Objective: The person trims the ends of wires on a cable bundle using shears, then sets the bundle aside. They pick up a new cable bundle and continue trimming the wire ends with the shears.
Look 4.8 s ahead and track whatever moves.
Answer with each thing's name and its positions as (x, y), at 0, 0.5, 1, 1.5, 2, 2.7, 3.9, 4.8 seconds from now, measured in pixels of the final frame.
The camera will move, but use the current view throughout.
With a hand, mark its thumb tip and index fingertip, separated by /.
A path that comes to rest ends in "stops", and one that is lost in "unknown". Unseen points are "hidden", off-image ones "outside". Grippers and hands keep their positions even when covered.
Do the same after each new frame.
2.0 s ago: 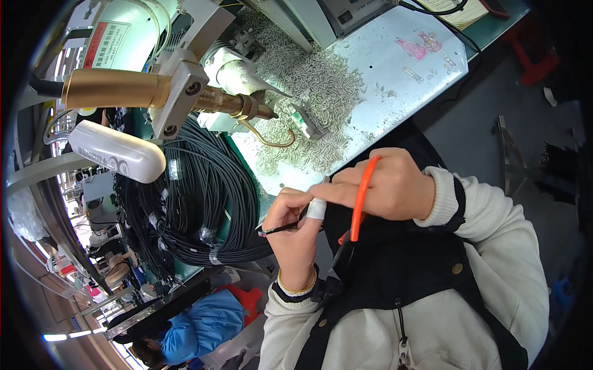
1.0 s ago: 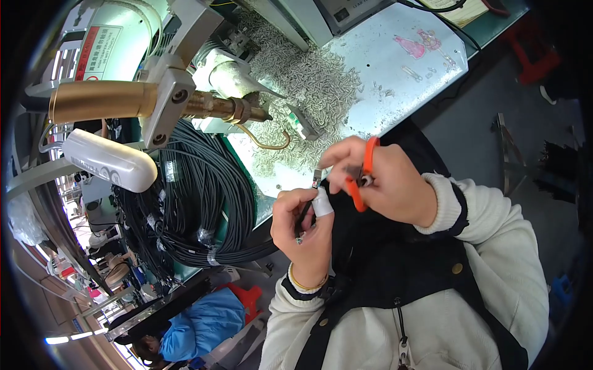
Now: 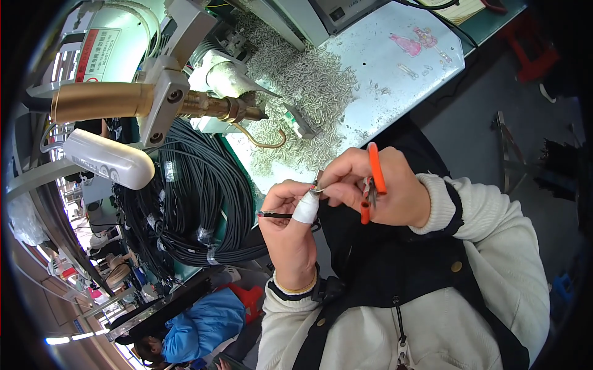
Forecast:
orange-handled shears: (372, 188) (335, 193) (308, 101) (303, 100) (305, 103) (426, 147) (334, 216) (251, 219)
black cable bundle: (246, 252) (241, 252) (233, 250) (225, 246) (226, 248) (233, 261) (233, 261) (219, 273)
left hand: (314, 199)/(303, 187) (301, 186)/(294, 179) (277, 136)/(275, 129) (277, 132)/(278, 138) (280, 136)/(280, 137) (306, 200)/(279, 182) (220, 221)/(216, 207) (157, 214)/(171, 201)
right hand: (329, 200)/(337, 185) (330, 198)/(348, 188) (302, 117)/(307, 115) (301, 121)/(300, 119) (298, 121)/(303, 120) (374, 142)/(379, 153) (309, 217)/(321, 222) (245, 225)/(233, 223)

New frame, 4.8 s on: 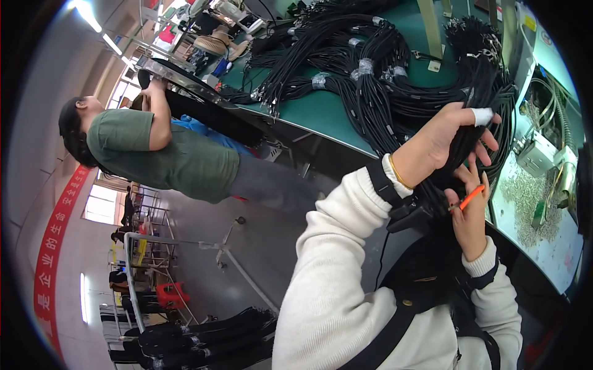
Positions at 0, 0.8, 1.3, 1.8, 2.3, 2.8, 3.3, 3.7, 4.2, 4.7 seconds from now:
orange-handled shears: (469, 198) (468, 177) (466, 169) (472, 161) (479, 154) (438, 259) (470, 266) (503, 275) (478, 261) (505, 298)
black cable bundle: (428, 190) (403, 160) (395, 163) hidden hidden hidden hidden hidden hidden hidden
black cable bundle with metal connectors: hidden hidden (420, 140) (414, 165) (403, 176) (416, 206) (425, 220) (438, 204) (431, 194) (442, 210)
left hand: (485, 112)/(492, 125) (349, 52)/(369, 55) (301, 82)/(323, 71) (351, 131)/(365, 121) (312, 154)/(313, 138) (427, 214)/(435, 184) (455, 259)/(468, 219) (418, 233)/(435, 219) (497, 245)/(505, 226) (492, 258)/(499, 251)
right hand: (454, 190)/(457, 180) (459, 174)/(460, 169) (459, 170)/(460, 162) (466, 162)/(466, 154) (473, 153)/(471, 147) (419, 258)/(424, 246) (449, 260)/(450, 249) (493, 264)/(484, 257) (469, 262)/(466, 261) (499, 288)/(519, 261)

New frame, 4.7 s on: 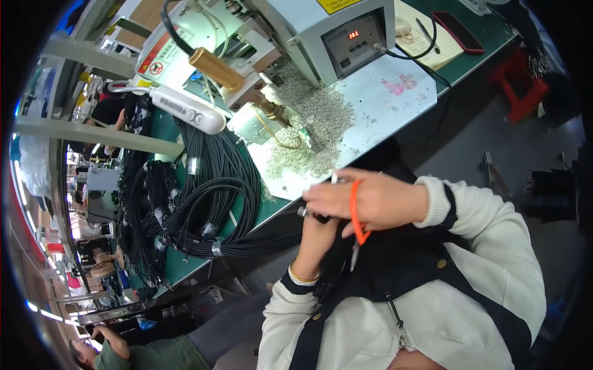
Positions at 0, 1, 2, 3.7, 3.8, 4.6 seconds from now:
orange-handled shears: (358, 225) (352, 171) (353, 193) (316, 127) (316, 128) (321, 136)
black cable bundle with metal connectors: (255, 246) (254, 242) (255, 238) (234, 236) stops
left hand: (337, 205)/(337, 194) (326, 191)/(321, 180) (329, 197)/(320, 191) (293, 147)/(293, 143) (292, 148)/(292, 144) (296, 153)/(295, 149)
right hand: (343, 228)/(318, 202) (336, 179)/(334, 176) (336, 186)/(339, 180) (312, 139)/(315, 138) (312, 139)/(314, 138) (314, 140)/(319, 139)

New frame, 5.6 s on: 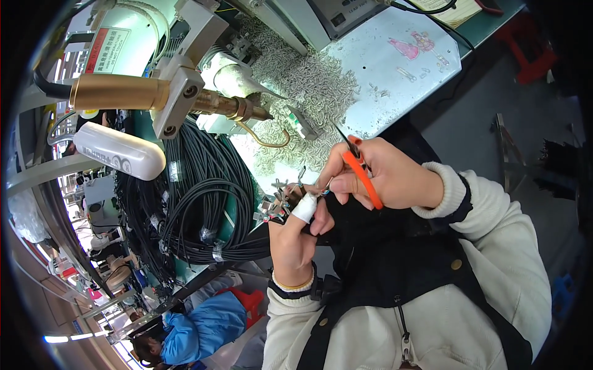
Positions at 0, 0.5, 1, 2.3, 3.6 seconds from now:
orange-handled shears: (359, 168) (362, 201) (355, 214) (339, 125) (314, 116)
black cable bundle with metal connectors: (250, 252) (248, 251) (248, 248) (235, 250) (231, 242)
left hand: (315, 208)/(314, 192) (311, 203)/(297, 198) (314, 198)/(305, 195) (282, 144)/(282, 138) (276, 148)/(282, 142)
right hand: (332, 190)/(327, 187) (334, 189)/(325, 186) (334, 190)/(330, 184) (323, 135)/(332, 138) (306, 131)/(310, 127)

